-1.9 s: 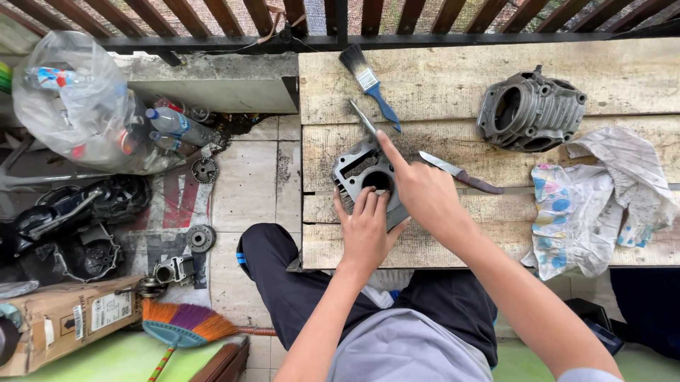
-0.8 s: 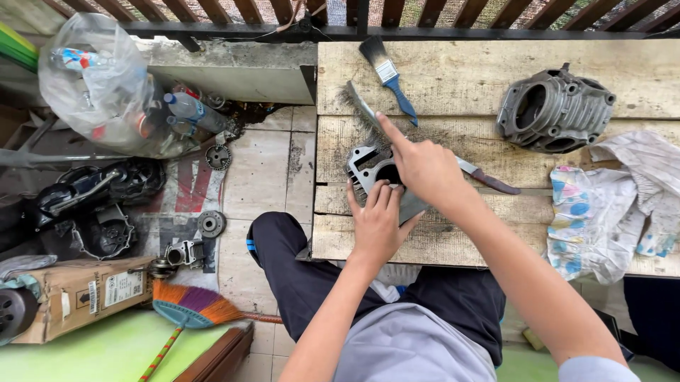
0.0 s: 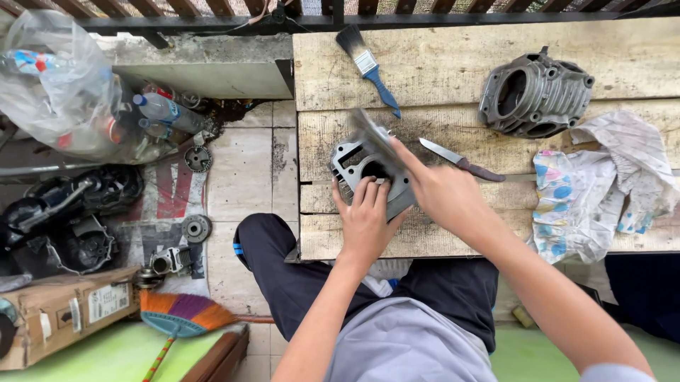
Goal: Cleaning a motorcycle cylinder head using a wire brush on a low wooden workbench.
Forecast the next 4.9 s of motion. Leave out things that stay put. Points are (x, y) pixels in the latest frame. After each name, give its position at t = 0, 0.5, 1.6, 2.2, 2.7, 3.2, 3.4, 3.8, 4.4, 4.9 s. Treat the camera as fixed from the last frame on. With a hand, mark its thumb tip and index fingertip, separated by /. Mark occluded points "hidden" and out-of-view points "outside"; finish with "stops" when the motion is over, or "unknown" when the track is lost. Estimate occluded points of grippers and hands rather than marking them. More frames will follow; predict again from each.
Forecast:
wire brush: (382, 141) (403, 157) (392, 156) (414, 169) (426, 172) (437, 188) (435, 185) (434, 190) (413, 152) (406, 159)
right hand: (411, 173)/(392, 143) (427, 193)/(413, 163) (414, 194)/(399, 163) (434, 215)/(428, 172) (442, 209)/(431, 175) (449, 227)/(442, 188) (448, 226)/(441, 189) (446, 230)/(439, 192) (431, 190)/(421, 153) (427, 197)/(414, 158)

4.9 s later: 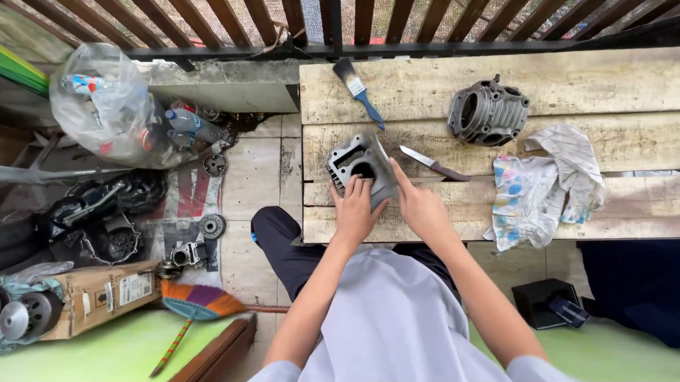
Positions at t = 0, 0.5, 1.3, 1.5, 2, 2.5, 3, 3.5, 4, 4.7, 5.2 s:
wire brush: (385, 160) (365, 141) (389, 174) (389, 172) (390, 178) (382, 158) (359, 125) (400, 182) (352, 115) (392, 157) (381, 153)
right hand: (400, 189)/(391, 160) (382, 168)/(370, 141) (401, 203)/(392, 175) (403, 202)/(392, 175) (403, 209)/(395, 179) (399, 185)/(388, 158) (376, 154)/(364, 127) (414, 213)/(404, 183) (370, 144)/(357, 117) (406, 186)/(396, 158) (400, 184)/(387, 154)

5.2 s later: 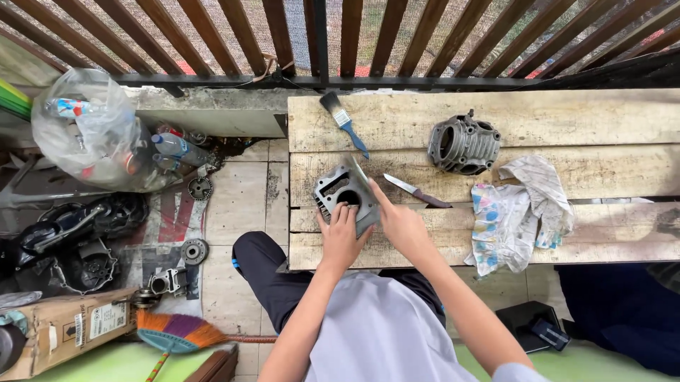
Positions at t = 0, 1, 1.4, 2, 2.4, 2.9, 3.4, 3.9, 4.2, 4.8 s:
wire brush: (364, 180) (362, 178) (383, 206) (358, 176) (371, 197) (351, 167) (372, 196) (351, 162) (386, 214) (340, 150)
right hand: (382, 210)/(370, 182) (381, 208)/(367, 180) (400, 234)/(389, 208) (377, 205)/(364, 177) (388, 223)/(377, 196) (369, 195)/(356, 168) (394, 226)/(380, 196) (366, 188)/(357, 162) (401, 243)/(390, 216) (356, 178)/(345, 151)

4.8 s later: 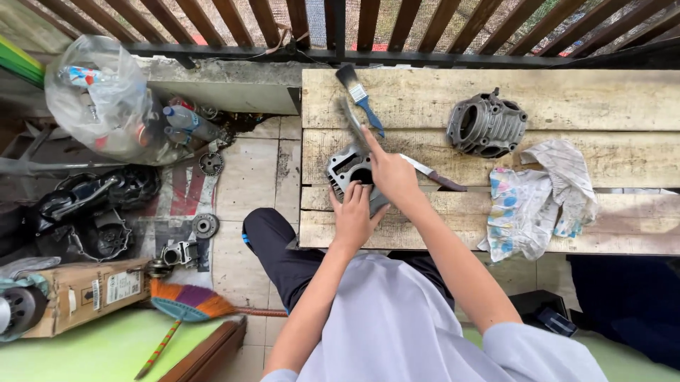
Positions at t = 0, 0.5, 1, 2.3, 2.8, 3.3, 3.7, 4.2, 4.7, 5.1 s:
wire brush: (357, 126) (402, 193) (375, 126) (397, 189) (357, 125) (401, 191) (367, 134) (397, 191) (354, 125) (397, 182)
right hand: (372, 157)/(362, 128) (414, 224)/(407, 196) (390, 155)/(380, 128) (409, 219)/(401, 191) (374, 154)/(362, 126) (412, 222)/(406, 193) (380, 163)/(371, 135) (410, 220)/(401, 191) (371, 153)/(358, 126) (407, 211)/(399, 182)

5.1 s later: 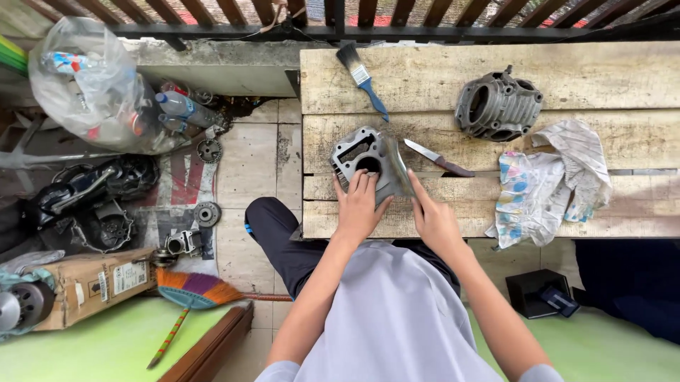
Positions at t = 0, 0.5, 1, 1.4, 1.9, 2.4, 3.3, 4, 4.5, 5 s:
wire brush: (403, 171) (376, 125) (409, 168) (402, 153) (408, 155) (395, 148) (408, 188) (384, 138) (400, 162) (391, 144)
right hand: (413, 201)/(405, 170) (391, 155)/(380, 126) (421, 200)/(413, 169) (417, 183)/(408, 153) (418, 184)/(414, 155) (409, 175)/(402, 148) (424, 219)/(414, 190) (401, 172)/(390, 140) (412, 192)/(404, 162) (410, 175)/(399, 145)

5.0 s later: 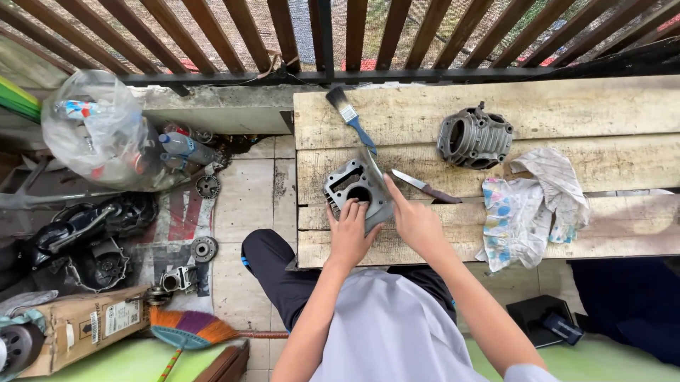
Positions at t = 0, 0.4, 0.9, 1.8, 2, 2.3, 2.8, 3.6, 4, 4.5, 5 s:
wire brush: (378, 174) (392, 204) (365, 155) (367, 152) (392, 184) (392, 187) (372, 161) (353, 146) (401, 189) (357, 147) (389, 200)
right hand: (397, 202)/(385, 174) (408, 235)/(398, 206) (380, 181)/(370, 153) (385, 178)/(372, 153) (409, 209)/(399, 184) (408, 214)/(397, 188) (385, 189)/(377, 163) (371, 171)/(358, 148) (415, 220)/(406, 193) (372, 172)/(360, 147) (403, 229)/(395, 201)

